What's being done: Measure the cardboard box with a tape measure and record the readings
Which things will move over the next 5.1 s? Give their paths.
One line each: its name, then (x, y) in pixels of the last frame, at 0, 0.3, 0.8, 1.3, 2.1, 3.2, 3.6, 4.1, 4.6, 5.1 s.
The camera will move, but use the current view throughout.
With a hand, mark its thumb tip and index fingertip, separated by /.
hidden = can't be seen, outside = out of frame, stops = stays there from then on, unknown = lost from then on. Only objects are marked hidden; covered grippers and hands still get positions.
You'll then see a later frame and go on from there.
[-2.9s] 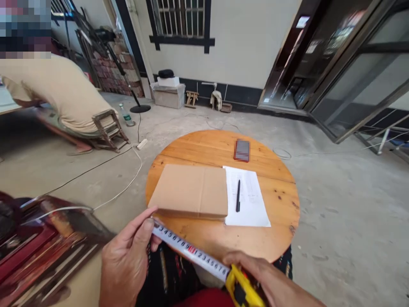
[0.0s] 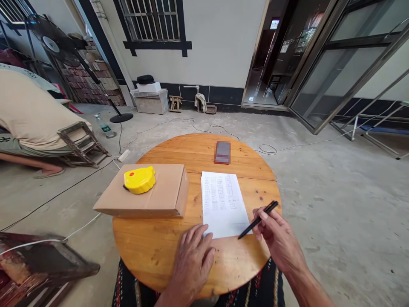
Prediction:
black pen: (258, 220) (253, 216) (255, 213) (243, 210) (236, 204) stops
left hand: (207, 249)/(213, 238) (206, 248)/(213, 237) (207, 247)/(213, 237) (207, 244)/(212, 234) (210, 237)/(216, 228) (213, 234)/(216, 227) (209, 232)/(216, 227) (209, 232)/(216, 226) stops
right hand: (259, 211)/(258, 214) (258, 210)/(254, 214) (253, 208)/(248, 208) (237, 205)/(235, 207) (229, 201)/(224, 202) (223, 201)/(224, 207) (220, 204)/(220, 209) stops

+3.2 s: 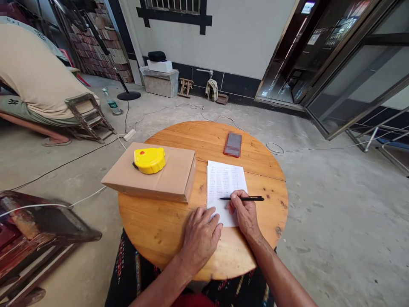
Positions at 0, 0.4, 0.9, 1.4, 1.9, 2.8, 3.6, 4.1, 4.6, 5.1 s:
black pen: (242, 199) (244, 202) (242, 201) (242, 201) (242, 201) (243, 203) (237, 205) stops
right hand: (232, 194)/(232, 199) (229, 196)/(228, 201) (228, 196)/(228, 202) (229, 196)/(228, 203) (228, 196)/(228, 203) (229, 198)/(228, 204) (224, 201)/(222, 206) stops

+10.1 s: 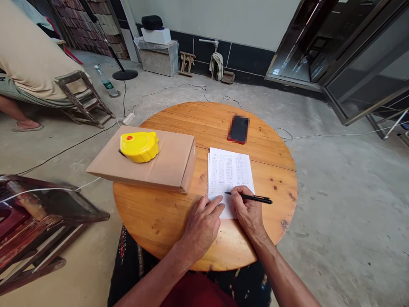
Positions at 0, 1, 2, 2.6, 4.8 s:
black pen: (249, 197) (246, 197) (256, 197) (241, 194) (228, 198)
right hand: (234, 191)/(232, 197) (233, 191)/(230, 197) (240, 188)/(237, 191) (244, 191)/(234, 180) unknown

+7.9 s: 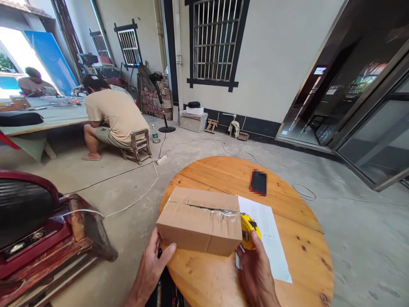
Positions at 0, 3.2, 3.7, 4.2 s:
brown cardboard box: (201, 222) (210, 222) (217, 228) (216, 224)
left hand: (172, 240)/(165, 221) (174, 224)/(172, 207) (181, 207)/(177, 192) (183, 213)/(177, 197)

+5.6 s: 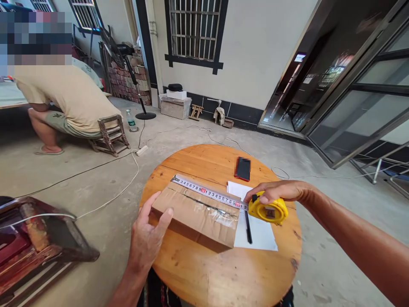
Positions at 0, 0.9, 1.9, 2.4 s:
yellow tape measure: (267, 209) (280, 273) (254, 287) hidden
brown cardboard box: (198, 213) (196, 199) stops
right hand: (262, 203)/(246, 207) (272, 249)/(251, 248) (258, 259)/(233, 274) unknown

